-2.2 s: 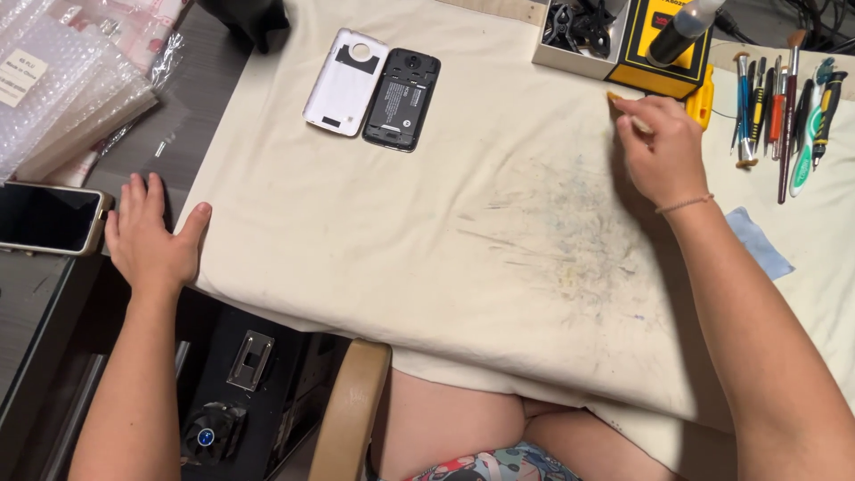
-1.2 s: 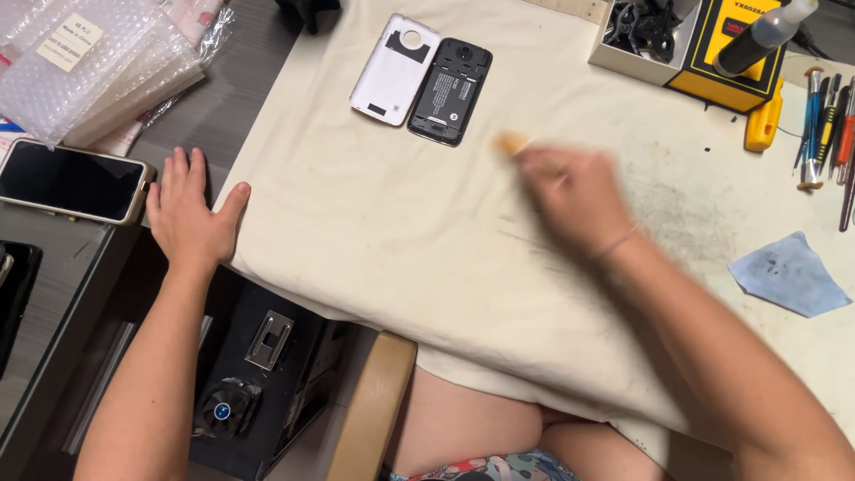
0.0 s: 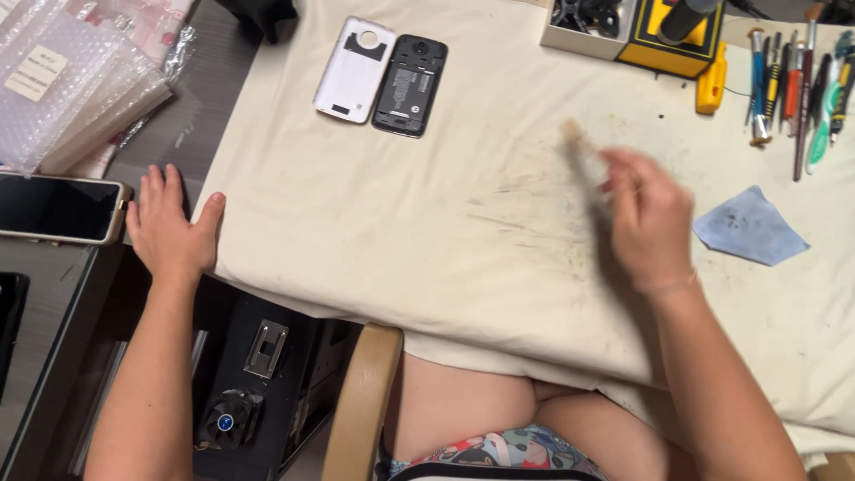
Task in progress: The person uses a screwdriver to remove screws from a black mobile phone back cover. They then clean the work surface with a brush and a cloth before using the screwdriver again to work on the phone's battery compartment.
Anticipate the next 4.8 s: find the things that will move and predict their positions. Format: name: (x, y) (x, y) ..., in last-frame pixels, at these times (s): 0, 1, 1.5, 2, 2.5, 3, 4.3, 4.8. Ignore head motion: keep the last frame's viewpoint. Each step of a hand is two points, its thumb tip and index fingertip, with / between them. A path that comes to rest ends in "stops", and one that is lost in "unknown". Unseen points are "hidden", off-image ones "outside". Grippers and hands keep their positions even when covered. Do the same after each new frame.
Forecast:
flat wooden brush with orange bristles: (594, 163) (672, 344) (678, 387) (840, 340) (706, 247) (824, 277) (429, 339) (556, 77)
small blue cleaning cloth: (749, 228) (749, 228) (749, 228) (763, 226) (429, 121) (406, 181) (458, 442) (457, 357)
right hand: (621, 170)/(602, 157) (733, 366)/(702, 368) (678, 411)/(676, 391) outside (673, 278)/(671, 270) (822, 316)/(806, 284) (422, 301)/(425, 318) (548, 89)/(547, 70)

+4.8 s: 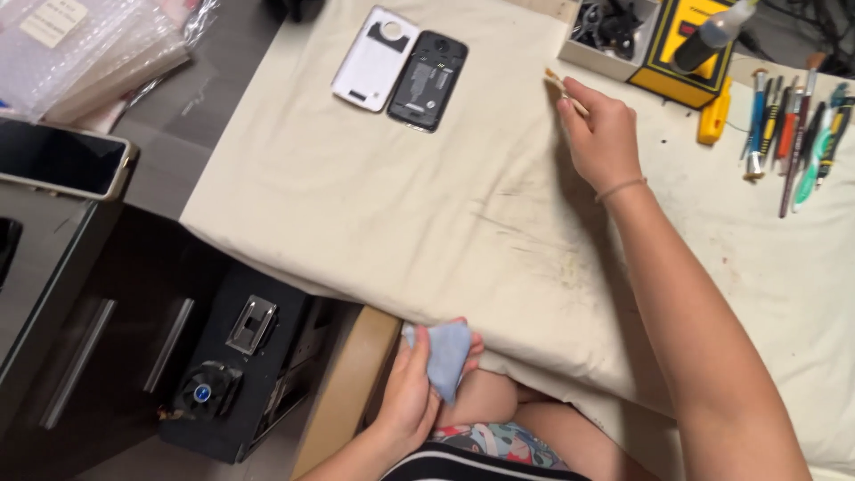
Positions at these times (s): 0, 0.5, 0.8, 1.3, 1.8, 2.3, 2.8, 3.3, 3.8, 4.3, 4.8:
flat wooden brush with orange bristles: (568, 95) (384, 248) (493, 133) (307, 120) (273, 81) (252, 87) (219, 347) (220, 229) (255, 177) (294, 93) (285, 192)
small blue cleaning cloth: (442, 355) (460, 370) (448, 351) (452, 372) (462, 367) (451, 358) (461, 362) (483, 366) (483, 365) (481, 366) (473, 365)
left hand: (417, 327)/(460, 326) (474, 363)/(482, 359) (458, 342)/(469, 330) (473, 350)/(493, 373) (470, 340)/(481, 342) (472, 331)/(484, 337) (469, 330)/(478, 329) (488, 353)/(498, 346) (488, 351)/(500, 342) (486, 348)/(499, 340) (485, 342)/(488, 347)
right hand: (559, 105)/(560, 87) (408, 245)/(390, 250) (493, 149)/(492, 152) (309, 132)/(309, 128) (283, 88)/(277, 88) (237, 69)/(262, 100) (219, 313)/(246, 319) (241, 234)/(237, 244) (275, 160)/(277, 173) (316, 109)/(311, 107) (305, 227)/(299, 204)

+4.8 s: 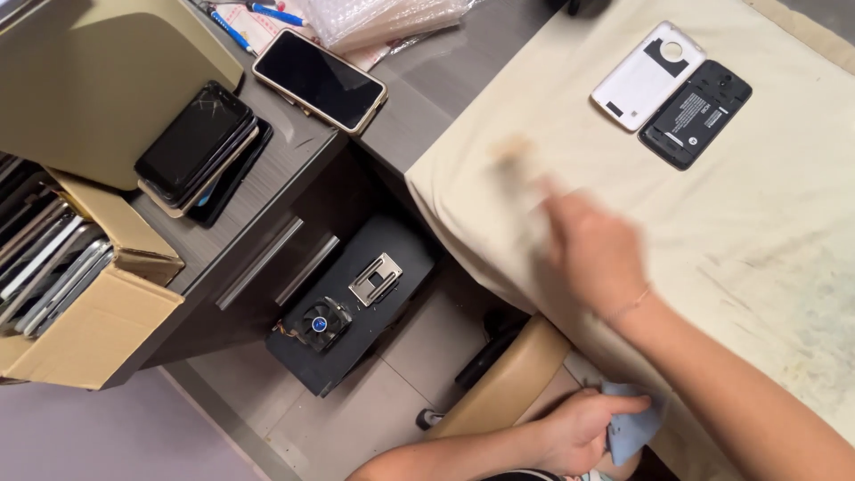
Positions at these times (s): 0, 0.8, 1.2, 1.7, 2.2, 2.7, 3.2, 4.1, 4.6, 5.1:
flat wooden brush with orange bristles: (532, 184) (488, 360) (507, 364) (581, 363) outside (782, 345) outside outside outside outside
small blue cleaning cloth: (632, 418) (616, 460) (658, 405) outside (614, 419) (605, 424) (604, 394) (591, 389) (579, 382) (573, 377)
left hand: (652, 400)/(652, 406) (579, 385)/(565, 382) (577, 403)/(578, 403) (630, 433)/(645, 421) (623, 399)/(630, 397) (630, 411)/(631, 416) (618, 381)/(618, 373) (602, 374)/(601, 368) (588, 367)/(588, 358) (585, 367)/(582, 358)
right hand: (539, 225)/(539, 201) (542, 351)/(536, 358) (582, 338)/(564, 336) (624, 374)/(593, 355) outside (809, 348)/(820, 338) outside outside outside outside

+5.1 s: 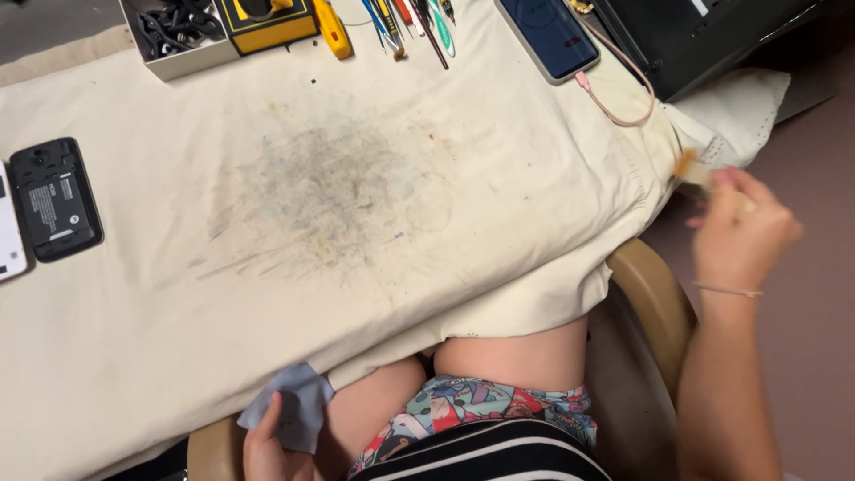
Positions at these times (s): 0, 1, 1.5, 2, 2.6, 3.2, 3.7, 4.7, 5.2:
flat wooden brush with orange bristles: (715, 184) (648, 142) (279, 81) (266, 187) (388, 187) (385, 49) (419, 69) (478, 104) (579, 232)
small blue cleaning cloth: (290, 405) (199, 385) (193, 383) (199, 384) (201, 387) (192, 381) (211, 377) (217, 388) (187, 372)
left hand: (279, 394)/(287, 380) (189, 418)/(180, 355) (158, 410)/(174, 355) (160, 410)/(188, 356) (163, 410)/(188, 357) (154, 407)/(174, 351) (162, 399)/(183, 354) (192, 381)/(202, 351) (164, 393)/(163, 349)
right hand: (708, 184)/(704, 178) (648, 140)/(643, 132) (288, 84)/(284, 86) (254, 137)/(265, 158) (384, 165)/(411, 178) (392, 54)/(386, 52) (578, 248)/(605, 259) (482, 95)/(485, 109) (560, 226)/(584, 239)

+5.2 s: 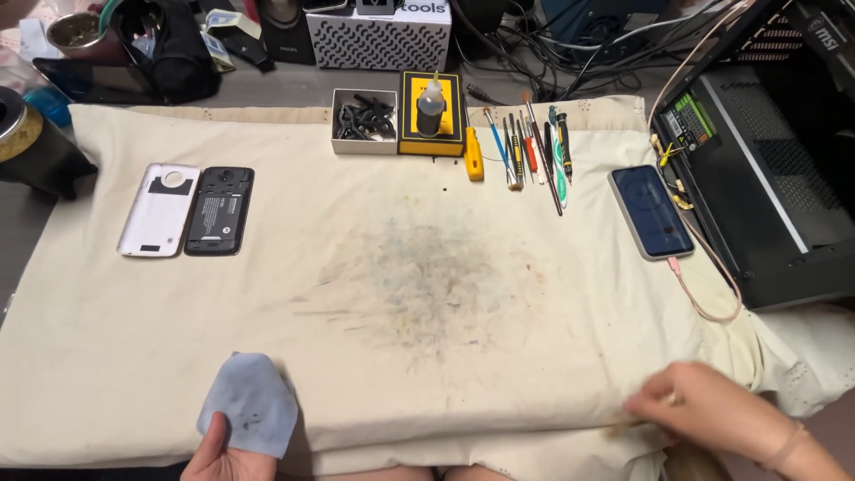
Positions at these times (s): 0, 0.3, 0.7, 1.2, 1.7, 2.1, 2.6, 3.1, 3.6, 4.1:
flat wooden brush with orange bristles: (644, 412) (557, 184) (478, 149) stops
small blue cleaning cloth: (250, 405) (258, 393) (259, 394) (309, 205) (364, 149) stops
white phone back cover: (158, 211) (158, 211) (158, 211) (158, 211) (158, 211) (158, 211) (167, 219) (319, 233) (373, 266) (364, 242)
black phone with exposed battery: (219, 210) (219, 210) (219, 210) (219, 210) (219, 210) (219, 210) (233, 215) (374, 250) (425, 269) (417, 258)
left hand: (218, 416)/(235, 373) (226, 404)/(241, 368) (228, 406)/(246, 372) (286, 205)/(303, 189) (352, 123)/(347, 103) (173, 157)/(155, 144) (243, 216)/(196, 198) (387, 261)/(346, 224) (445, 280)/(395, 244) (394, 248)/(388, 220)
right hand: (625, 397)/(647, 420) (553, 206)/(554, 181) (472, 158)/(500, 125) (492, 176)/(495, 171) (501, 180)/(515, 148) (502, 177)/(513, 152) (501, 175)/(514, 155) (475, 194)/(480, 181) (435, 256)/(444, 221) (428, 235)/(438, 213)

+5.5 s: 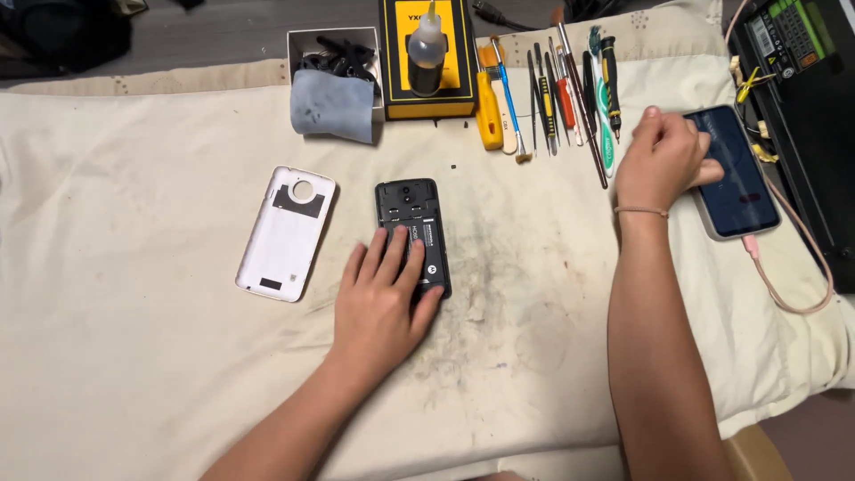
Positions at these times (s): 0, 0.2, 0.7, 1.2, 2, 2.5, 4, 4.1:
black and yellow precision screwdriver: (611, 86) (611, 86) (605, 85) (598, 61) (524, 177) (493, 173) (514, 158) (515, 159)
left hand: (436, 289)/(417, 247) (451, 291)/(416, 255) (388, 278)/(374, 209) (387, 267)/(373, 217) (444, 332)/(455, 270) (492, 184)/(503, 136) (428, 225)/(429, 183) (421, 234)/(423, 199)
right hand: (655, 117)/(638, 140) (632, 129)/(621, 142) (608, 120)/(616, 113) (574, 118)/(580, 128) (490, 205)/(490, 199) (478, 203)/(483, 207) (496, 182)/(502, 151) (499, 179)/(504, 151)

